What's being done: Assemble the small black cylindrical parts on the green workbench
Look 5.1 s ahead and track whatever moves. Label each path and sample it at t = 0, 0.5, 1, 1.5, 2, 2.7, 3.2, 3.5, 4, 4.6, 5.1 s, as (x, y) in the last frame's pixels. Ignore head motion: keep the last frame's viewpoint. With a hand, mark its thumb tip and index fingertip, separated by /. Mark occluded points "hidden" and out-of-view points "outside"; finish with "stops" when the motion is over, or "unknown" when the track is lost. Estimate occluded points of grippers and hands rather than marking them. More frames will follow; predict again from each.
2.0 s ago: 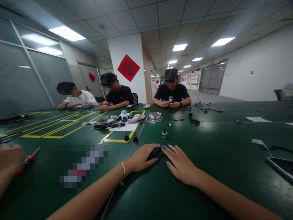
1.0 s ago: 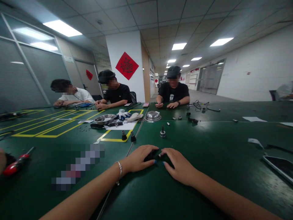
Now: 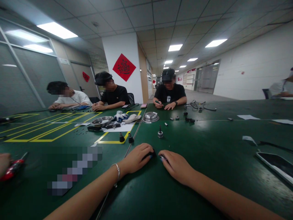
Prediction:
black cylindrical connector body: (150, 155) (156, 162) (155, 165) (155, 164) (156, 165) stops
left hand: (150, 157)/(155, 156) (160, 167)/(161, 161) (161, 170)/(162, 165) stops
right hand: (162, 160)/(158, 158) (164, 158)/(159, 157) (162, 164)/(157, 163) (162, 165)/(158, 163) (162, 165)/(160, 161) (161, 164)/(156, 162) (161, 165)/(157, 164) (161, 169)/(158, 161) (163, 163)/(160, 161) (162, 163)/(158, 163) (161, 165)/(158, 164)

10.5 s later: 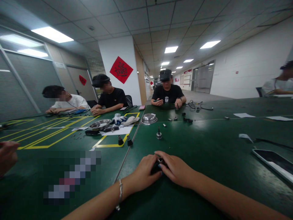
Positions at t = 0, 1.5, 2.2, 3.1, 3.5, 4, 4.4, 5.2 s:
black cylindrical connector body: (156, 167) hidden hidden (114, 146) stops
small silver metal sleeve: (161, 160) hidden hidden (113, 142) stops
black cylindrical connector with metal tip: (130, 142) (130, 142) (130, 142) (131, 144) (132, 145) (133, 148) (134, 147) (159, 166)
black tapered cylindrical connector: (120, 141) (121, 141) (124, 140) (127, 139) stops
left hand: (160, 173)/(162, 164) (119, 143)/(117, 134) (120, 142)/(123, 137) (131, 144)/(134, 142) (132, 145)/(135, 144) (136, 148)/(138, 142) (136, 148)/(139, 146) (160, 175)/(165, 154)
right hand: (161, 168)/(154, 155) (165, 168)/(156, 159) (165, 167)/(155, 158) (164, 169)/(155, 163) (165, 169)/(156, 164) (164, 169)/(156, 165) (163, 168)/(156, 164) (164, 167)/(157, 162)

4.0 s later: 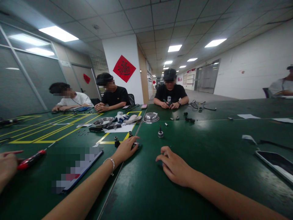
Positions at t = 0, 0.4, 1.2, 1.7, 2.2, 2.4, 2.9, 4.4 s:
black cylindrical connector with metal tip: (135, 144) (136, 144) (159, 163) (159, 161) (161, 157) (160, 157) (158, 159) (159, 164)
left hand: (137, 145)/(140, 139) (138, 145)/(140, 144) (161, 172)/(166, 152) (160, 167)/(159, 145) (158, 159)/(159, 149) (157, 157)/(157, 155) (160, 159)/(159, 161) (164, 168)/(167, 168)
right hand: (165, 166)/(157, 162) (164, 165)/(157, 161) (165, 164)/(158, 159) (165, 164)/(160, 161) (165, 160)/(158, 155) (165, 158)/(158, 154) (164, 158)/(161, 159) (165, 165)/(160, 163)

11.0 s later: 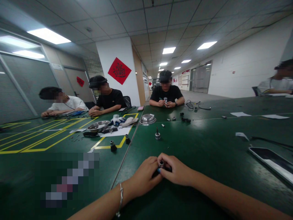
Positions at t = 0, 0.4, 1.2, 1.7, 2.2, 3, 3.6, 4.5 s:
left hand: (163, 176)/(166, 170) (163, 176)/(165, 171) (163, 176)/(166, 170) (163, 176)/(166, 169) (164, 176)/(167, 170) (163, 176)/(166, 170) (163, 175)/(166, 170) (161, 174)/(164, 157)

